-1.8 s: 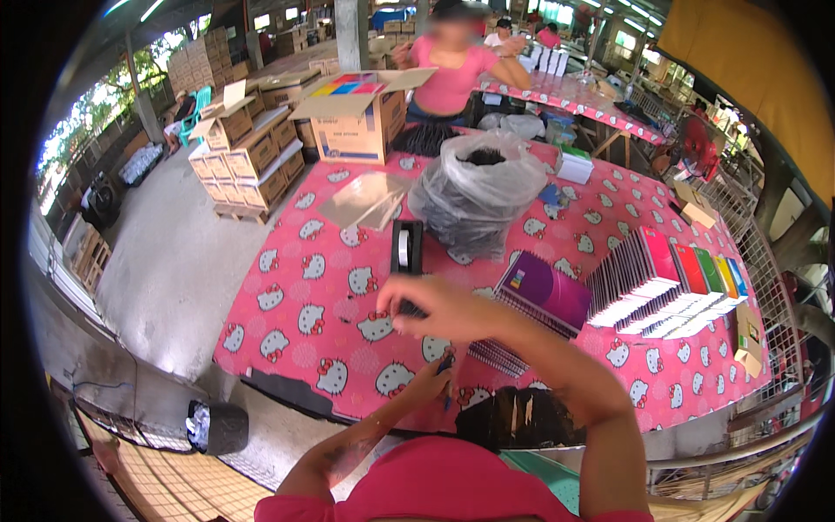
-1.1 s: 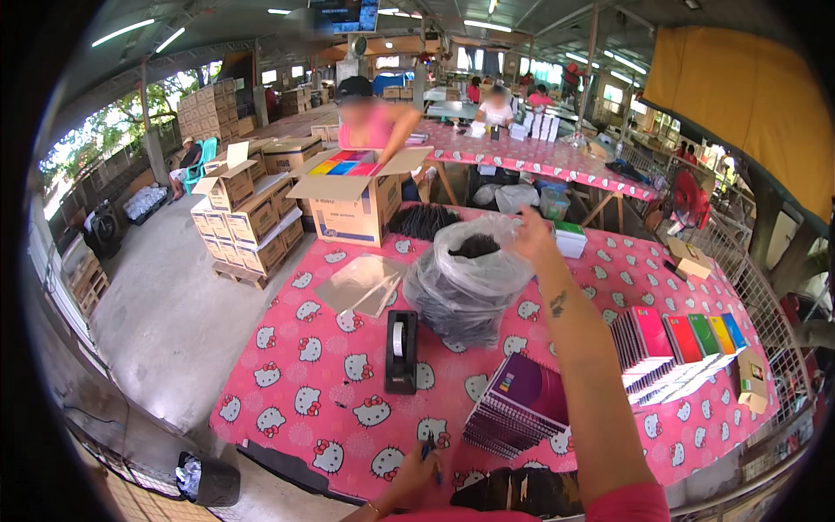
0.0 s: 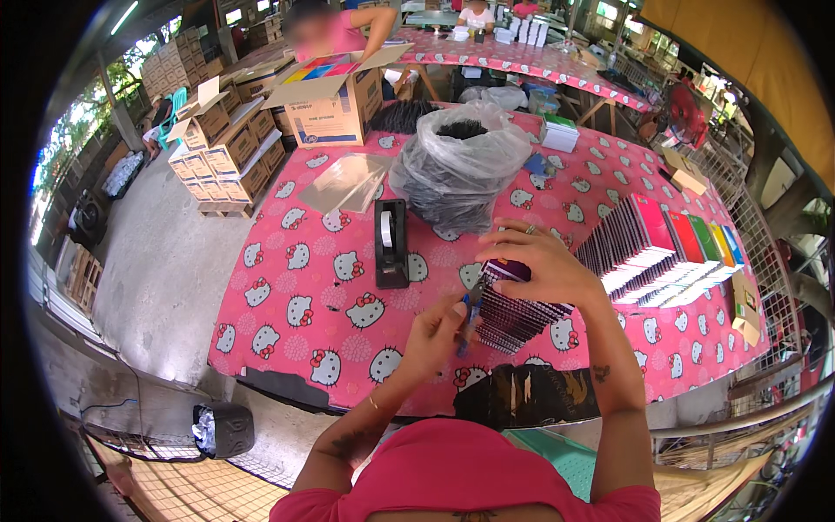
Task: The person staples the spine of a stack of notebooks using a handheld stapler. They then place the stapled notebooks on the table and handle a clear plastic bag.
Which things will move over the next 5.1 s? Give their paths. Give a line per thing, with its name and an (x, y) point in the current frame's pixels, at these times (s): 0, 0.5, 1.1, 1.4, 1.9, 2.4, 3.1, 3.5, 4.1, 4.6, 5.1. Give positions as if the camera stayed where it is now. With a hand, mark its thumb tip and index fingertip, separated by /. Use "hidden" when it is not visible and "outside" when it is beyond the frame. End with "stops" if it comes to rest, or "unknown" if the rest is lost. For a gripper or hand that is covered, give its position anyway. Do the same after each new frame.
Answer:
blue-handled pliers: (470, 311) (462, 304) (458, 312) (455, 309) (470, 318) (470, 320) (466, 326) (457, 322) (464, 335) stops
left hand: (465, 309)/(471, 292) (460, 312)/(464, 294) (458, 312)/(467, 302) (453, 312)/(457, 304) (454, 308)/(468, 309) (452, 312)/(467, 315) (453, 317)/(469, 323) (454, 324)/(468, 325) (451, 324)/(467, 329) (453, 325)/(461, 322) (451, 327)/(460, 330)

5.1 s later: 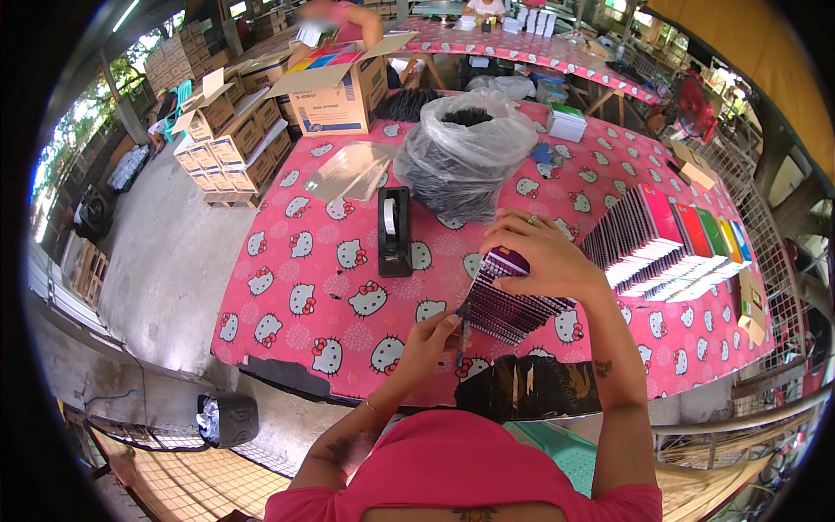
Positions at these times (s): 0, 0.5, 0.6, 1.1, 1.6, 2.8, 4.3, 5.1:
left hand: (452, 317)/(462, 320) (454, 318)/(462, 324) (453, 318)/(465, 328) (459, 320)/(461, 325) (453, 319)/(456, 324) (447, 322)/(461, 331) (447, 327)/(459, 331) (452, 330)/(448, 330)

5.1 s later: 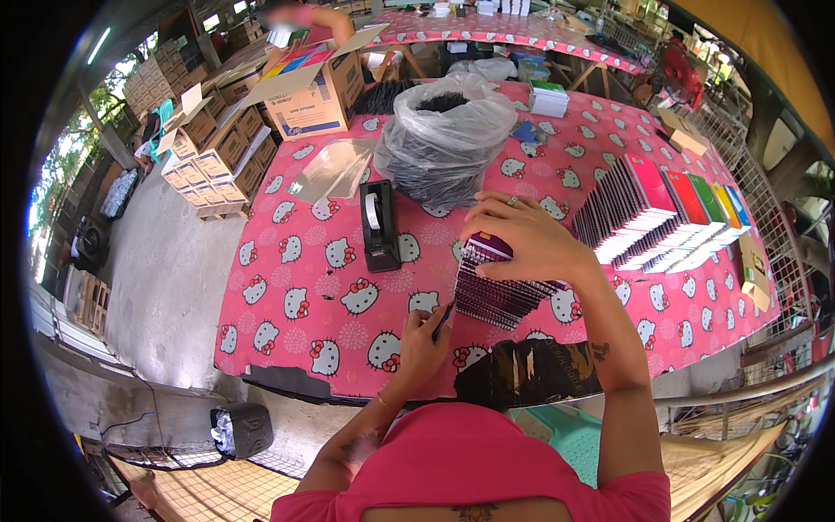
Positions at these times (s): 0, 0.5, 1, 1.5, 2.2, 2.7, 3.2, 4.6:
blue-handled pliers: (444, 318) (442, 320) (446, 332) (454, 333) (451, 335) stops
left hand: (445, 321)/(442, 320) (441, 321)/(447, 320) (444, 321)/(450, 332) (440, 320)/(451, 329) (445, 325)/(452, 329) (442, 325)/(452, 335) stops

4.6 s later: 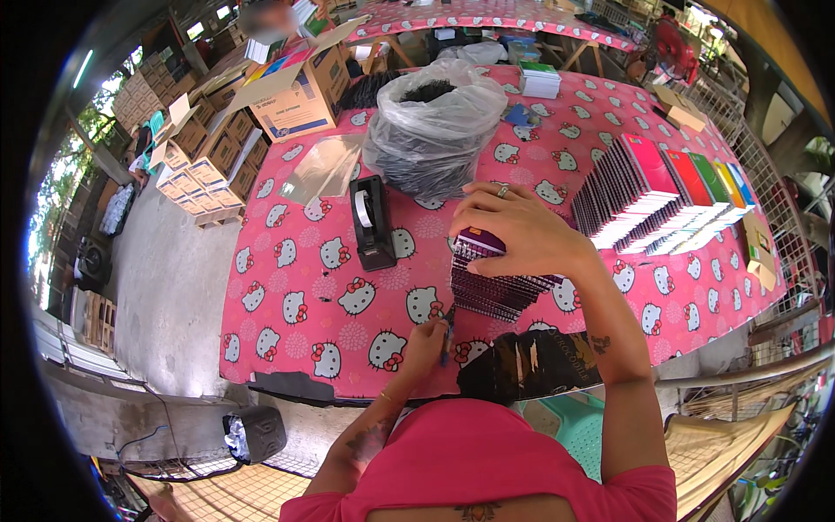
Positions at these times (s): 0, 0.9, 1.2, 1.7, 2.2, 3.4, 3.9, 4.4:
blue-handled pliers: (447, 333) (448, 331) (447, 321) (448, 325) (454, 335) (414, 322) (401, 316) (401, 316)
stack of purple spiral notebooks: (497, 274) (499, 275) (499, 275) (501, 276) (503, 275) (511, 255) (496, 249) (531, 241)
left hand: (445, 323)/(448, 331) (446, 323)/(449, 326) (449, 321)/(446, 319) (462, 329)/(453, 314) (442, 319)/(449, 325) (409, 309)/(406, 302) (444, 292)/(456, 297) (470, 287)/(479, 291)
right hand: (478, 269)/(465, 232) (478, 269)/(462, 233) (478, 268)/(464, 232) (476, 268)/(461, 234) (477, 267)/(462, 232) (639, 153)/(605, 134) (537, 287)/(521, 279) (555, 277)/(545, 269)

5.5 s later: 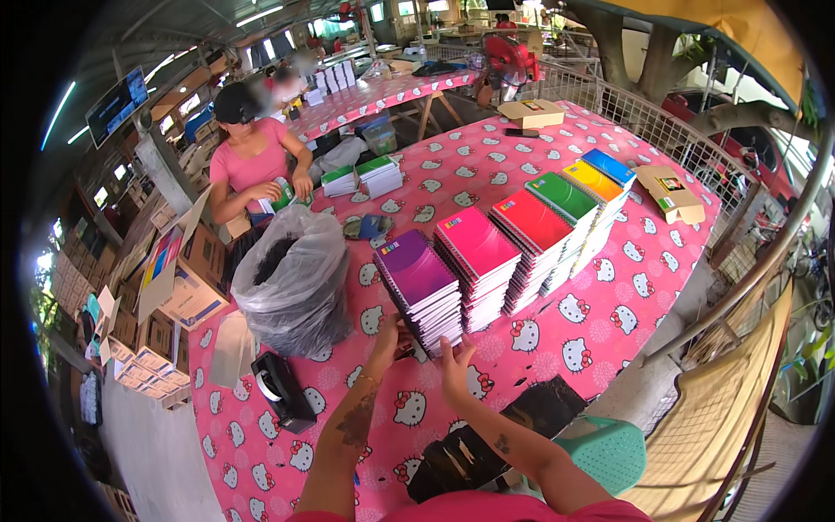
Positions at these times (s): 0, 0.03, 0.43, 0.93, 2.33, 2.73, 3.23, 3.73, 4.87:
left hand: (397, 315)/(412, 318) (397, 313)/(412, 317) (413, 306)/(427, 306) (478, 398)/(465, 378) (488, 405)/(471, 385) (488, 405)/(472, 384) (487, 405)/(471, 384) (444, 399)/(423, 379) (246, 372)/(242, 372)
right hand: (446, 341)/(460, 337) (446, 339)/(460, 335) (467, 336)/(472, 330) (626, 478)/(630, 487) (579, 413)/(599, 412) (575, 421)/(588, 419) (564, 422)/(570, 420) (548, 432)/(548, 429) (553, 445)/(552, 443)

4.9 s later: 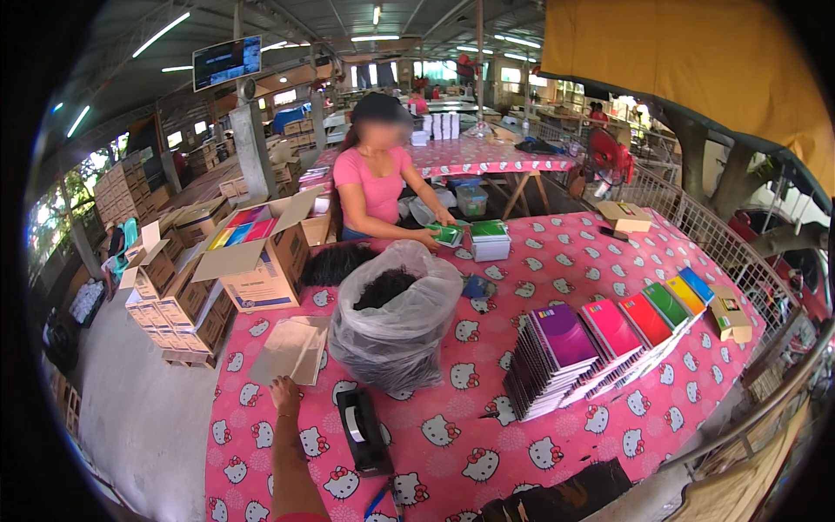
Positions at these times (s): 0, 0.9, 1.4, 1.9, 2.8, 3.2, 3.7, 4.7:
blue-handled pliers: (385, 497) (385, 497) (385, 497) outside (428, 429) (423, 393) (448, 412) (448, 412)
flat clear plastic bag: (286, 352) (508, 501) outside outside (514, 465) (559, 479) (509, 446) (524, 503)
left hand: (291, 383)/(286, 381) outside (453, 511)/(440, 493) outside (436, 439)/(427, 418) (440, 414)/(431, 401) (500, 499)/(498, 493) (536, 512)/(530, 503)
right hand: outside (557, 489)/(556, 477) (610, 517)/(607, 514) outside (547, 484)/(540, 486) (574, 497)/(568, 496) (541, 485)/(528, 472) (530, 508)/(521, 502)

